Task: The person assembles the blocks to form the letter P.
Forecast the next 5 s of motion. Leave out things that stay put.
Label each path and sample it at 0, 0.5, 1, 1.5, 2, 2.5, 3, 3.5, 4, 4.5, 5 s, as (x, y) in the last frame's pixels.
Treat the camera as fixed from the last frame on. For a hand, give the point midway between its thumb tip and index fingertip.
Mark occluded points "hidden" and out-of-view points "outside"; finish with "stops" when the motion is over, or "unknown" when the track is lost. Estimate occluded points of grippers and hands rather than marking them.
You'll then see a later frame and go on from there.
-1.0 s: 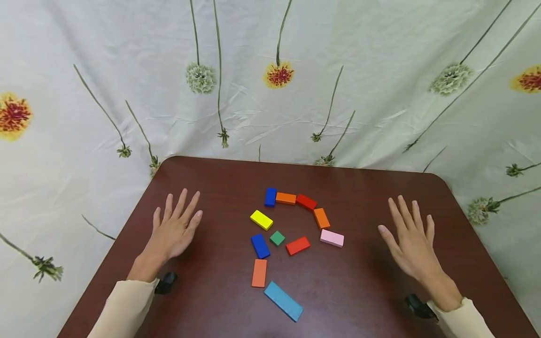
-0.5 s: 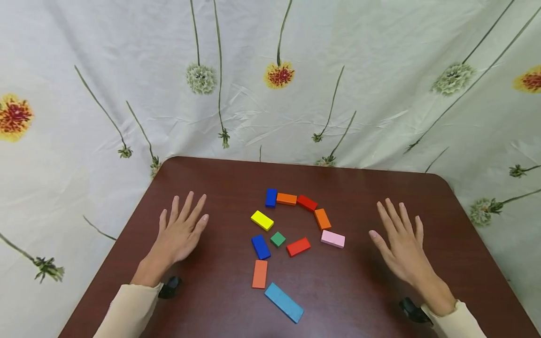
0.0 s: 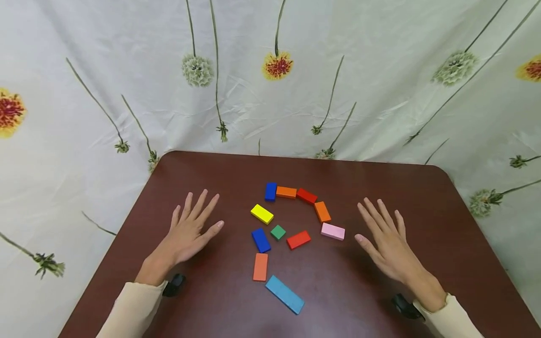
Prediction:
left hand: (210, 209) (219, 216) (227, 224) (237, 243) (245, 259) (248, 262) (250, 263) (251, 263) (252, 265) stops
right hand: (345, 220) (328, 224) (313, 233) (295, 246) (281, 261) (277, 283) (275, 294) (276, 297) stops

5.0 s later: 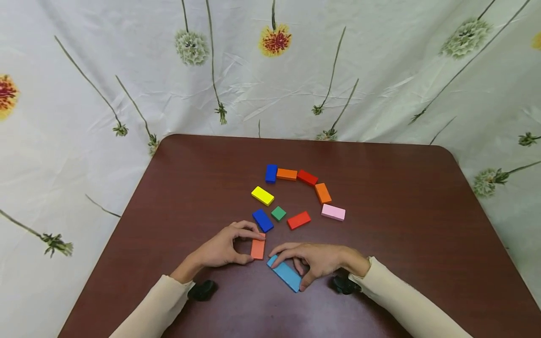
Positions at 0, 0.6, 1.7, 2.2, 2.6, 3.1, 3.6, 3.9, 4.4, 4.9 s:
salmon flat block: (258, 247) (247, 265) (249, 275) stops
long light blue block: (286, 273) (285, 272) (280, 264) (276, 251) (272, 250) (270, 248) (263, 241) (261, 238) (259, 240) (258, 243)
dark blue block: (263, 221) (263, 221) (263, 221) (263, 221) (263, 221) (263, 221) (260, 211) stops
left hand: (249, 249) (239, 267) (240, 275) stops
right hand: (275, 279) (275, 278) (268, 268) (264, 256) (261, 255) (257, 251) (250, 242) (248, 241) stops

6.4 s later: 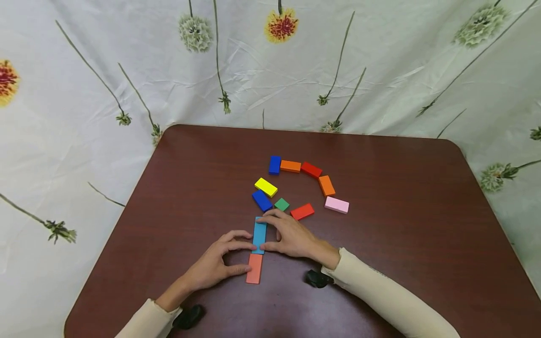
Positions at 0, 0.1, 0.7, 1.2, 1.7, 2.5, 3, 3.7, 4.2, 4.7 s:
right hand: (247, 233) (247, 233) (255, 215) (255, 197) (253, 206) (253, 202) (251, 202) (253, 203) stops

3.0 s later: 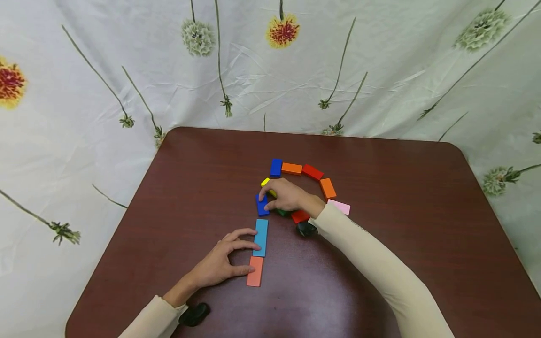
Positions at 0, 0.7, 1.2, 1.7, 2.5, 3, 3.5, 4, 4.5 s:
right hand: (252, 205) (254, 205) (253, 207) (252, 209) (252, 208) (260, 192) (265, 191) (258, 189) (256, 185)

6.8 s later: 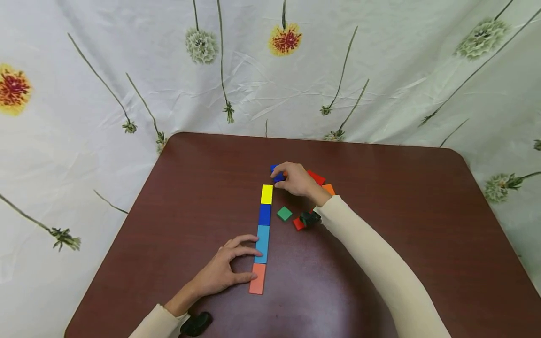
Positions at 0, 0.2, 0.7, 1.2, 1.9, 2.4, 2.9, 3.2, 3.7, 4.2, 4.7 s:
left hand: (250, 265) (249, 265) (249, 265) (249, 265) (250, 264) (252, 253) (255, 249) stops
right hand: (263, 181) (266, 179) (267, 179) (266, 176) (262, 177) (261, 177) (259, 177) (257, 177) (259, 175) (278, 173) (283, 176)

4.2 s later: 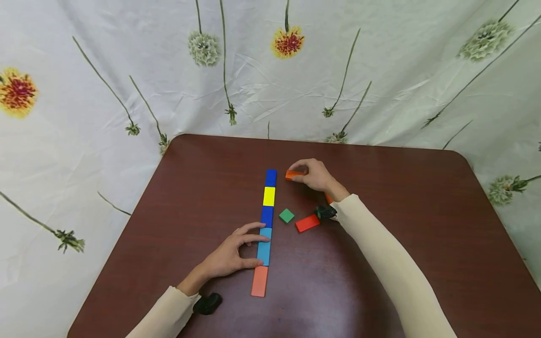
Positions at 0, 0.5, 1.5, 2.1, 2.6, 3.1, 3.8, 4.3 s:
right hand: (280, 175) (286, 178) (282, 177) (279, 177) (278, 177) (277, 177) (280, 175) (294, 175)

